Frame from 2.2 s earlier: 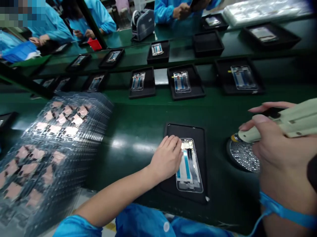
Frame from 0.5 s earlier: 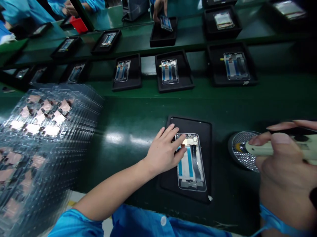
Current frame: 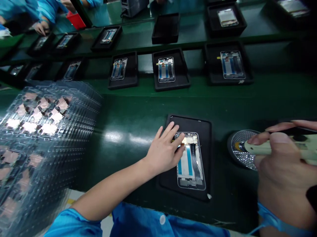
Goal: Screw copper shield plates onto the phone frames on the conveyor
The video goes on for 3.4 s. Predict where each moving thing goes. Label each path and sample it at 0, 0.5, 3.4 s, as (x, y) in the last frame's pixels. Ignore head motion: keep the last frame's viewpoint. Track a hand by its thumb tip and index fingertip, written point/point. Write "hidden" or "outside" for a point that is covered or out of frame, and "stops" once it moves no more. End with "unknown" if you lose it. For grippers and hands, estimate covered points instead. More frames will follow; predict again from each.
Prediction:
left hand: (184, 146)/(184, 136) (189, 161)/(189, 142) unknown

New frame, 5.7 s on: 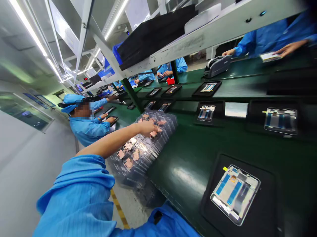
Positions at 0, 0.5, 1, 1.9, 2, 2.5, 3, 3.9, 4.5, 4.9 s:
copper shield plate: hidden (195, 146) (231, 193) (261, 176) (256, 176) (238, 180) (236, 180) (293, 194) stops
left hand: (149, 135)/(157, 133) (190, 146)/(190, 146) (221, 200)/(225, 193) (251, 197)/(244, 191) (251, 204)/(245, 196) (236, 204)/(240, 209) (238, 205)/(244, 206) (237, 195)/(240, 179) (283, 212)/(278, 189) unknown

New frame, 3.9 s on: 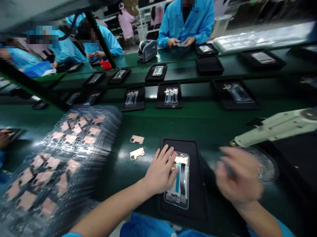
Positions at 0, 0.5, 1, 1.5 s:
pale green electric screwdriver: (275, 128) (314, 150) (306, 150) (238, 146)
left hand: (179, 168)/(178, 152) (202, 164)/(197, 148) unknown
right hand: (217, 158)/(225, 149) (266, 139)/(277, 134) (262, 139)/(273, 135) (227, 141)/(236, 132)

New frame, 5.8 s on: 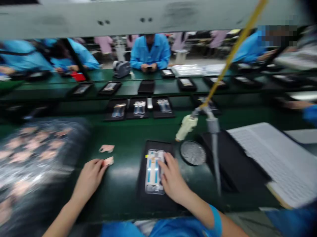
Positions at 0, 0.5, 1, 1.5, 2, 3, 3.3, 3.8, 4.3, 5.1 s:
pale green electric screwdriver: (187, 127) (187, 127) (187, 127) (187, 127) (187, 127) (187, 127) (187, 127) (187, 127) (187, 127) (194, 130)
copper shield plate: (108, 161) (137, 171) (150, 155) (157, 153) (147, 164) (148, 165) (148, 165) (159, 159) stops
left hand: (107, 165)/(107, 163) (127, 176)/(134, 168) (148, 169)/(147, 159) (155, 169)/(154, 165) (156, 184)/(158, 176) (155, 187)/(157, 177) (155, 188)/(152, 171) (151, 186)/(149, 169) (151, 172)/(148, 155) (152, 166)/(154, 158)
right hand: (164, 176)/(157, 163) (133, 176)/(132, 166) (156, 154)/(156, 153) (158, 154)/(160, 151) (153, 162)/(150, 163) (153, 163)/(151, 162) (159, 171)/(149, 164) (161, 172)/(150, 165) (161, 172)/(150, 164) (185, 136)/(192, 124)

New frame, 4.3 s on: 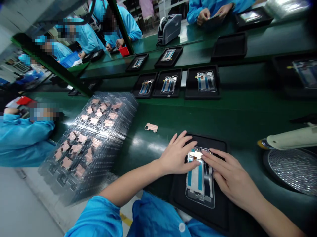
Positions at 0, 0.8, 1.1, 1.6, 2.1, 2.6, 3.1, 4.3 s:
pale green electric screwdriver: (292, 140) outside outside outside outside outside hidden (220, 147)
left hand: (199, 164)/(196, 143) (201, 157)/(204, 149) (208, 154)/(210, 147) (208, 154)/(211, 147) (208, 154)/(211, 147) (208, 155)/(211, 148) (221, 179)/(222, 160) (208, 175)/(212, 162)
right hand: (215, 168)/(200, 155) (299, 133)/outside (314, 135)/outside outside outside outside unknown

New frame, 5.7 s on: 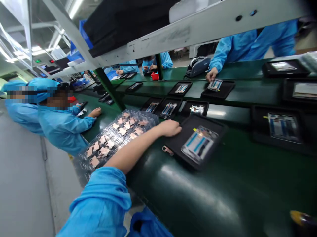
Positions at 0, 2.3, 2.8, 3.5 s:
black tray with phone frame: (151, 107) (162, 107) (217, 172) (237, 233)
left hand: (183, 137)/(178, 134) (178, 113)/(174, 109) (234, 212)/(229, 205) (168, 152)/(170, 148)

